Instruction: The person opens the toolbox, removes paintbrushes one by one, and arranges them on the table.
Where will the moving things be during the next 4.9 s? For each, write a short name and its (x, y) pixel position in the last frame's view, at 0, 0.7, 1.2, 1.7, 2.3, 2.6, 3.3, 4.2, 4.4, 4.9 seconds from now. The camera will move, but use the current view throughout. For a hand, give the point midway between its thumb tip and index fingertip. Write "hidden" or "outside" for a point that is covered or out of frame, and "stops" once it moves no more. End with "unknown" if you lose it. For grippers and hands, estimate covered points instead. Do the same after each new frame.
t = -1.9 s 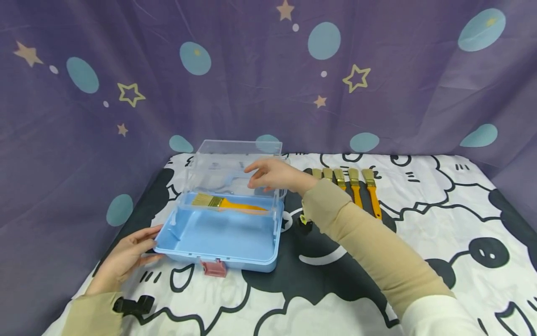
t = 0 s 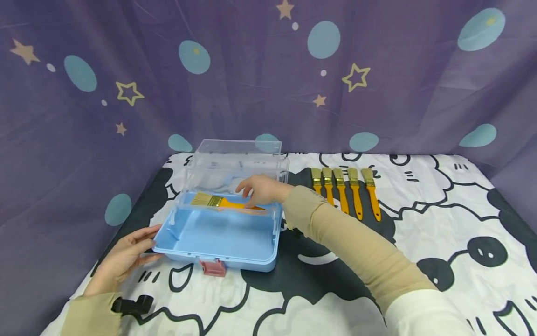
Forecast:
wide orange-handled paintbrush: (225, 203) (225, 203) (224, 203) (225, 203) (226, 203) (226, 203) (225, 200) (224, 188) (226, 185) (232, 187)

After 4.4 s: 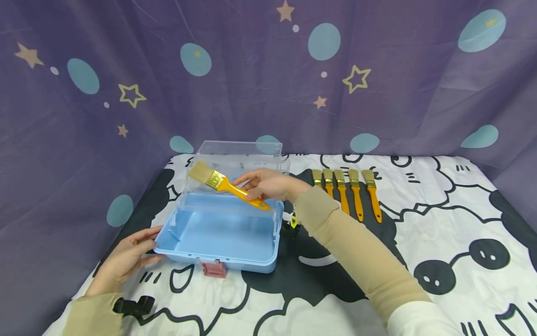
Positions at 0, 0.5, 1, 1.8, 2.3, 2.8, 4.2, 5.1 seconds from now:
wide orange-handled paintbrush: (227, 186) (233, 188) (240, 190) (261, 190) (272, 192) (281, 195) (319, 178) (359, 165)
right hand: (233, 191) (239, 193) (247, 197) (266, 198) (276, 201) (284, 204) (320, 188) (356, 172)

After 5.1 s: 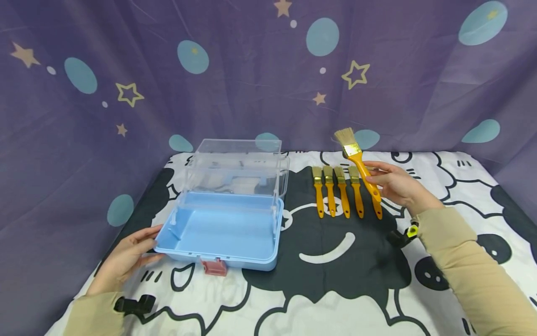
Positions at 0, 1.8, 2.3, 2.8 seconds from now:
wide orange-handled paintbrush: (358, 161) (396, 185) (392, 189) hidden
right hand: (356, 169) (391, 187) (392, 192) unknown

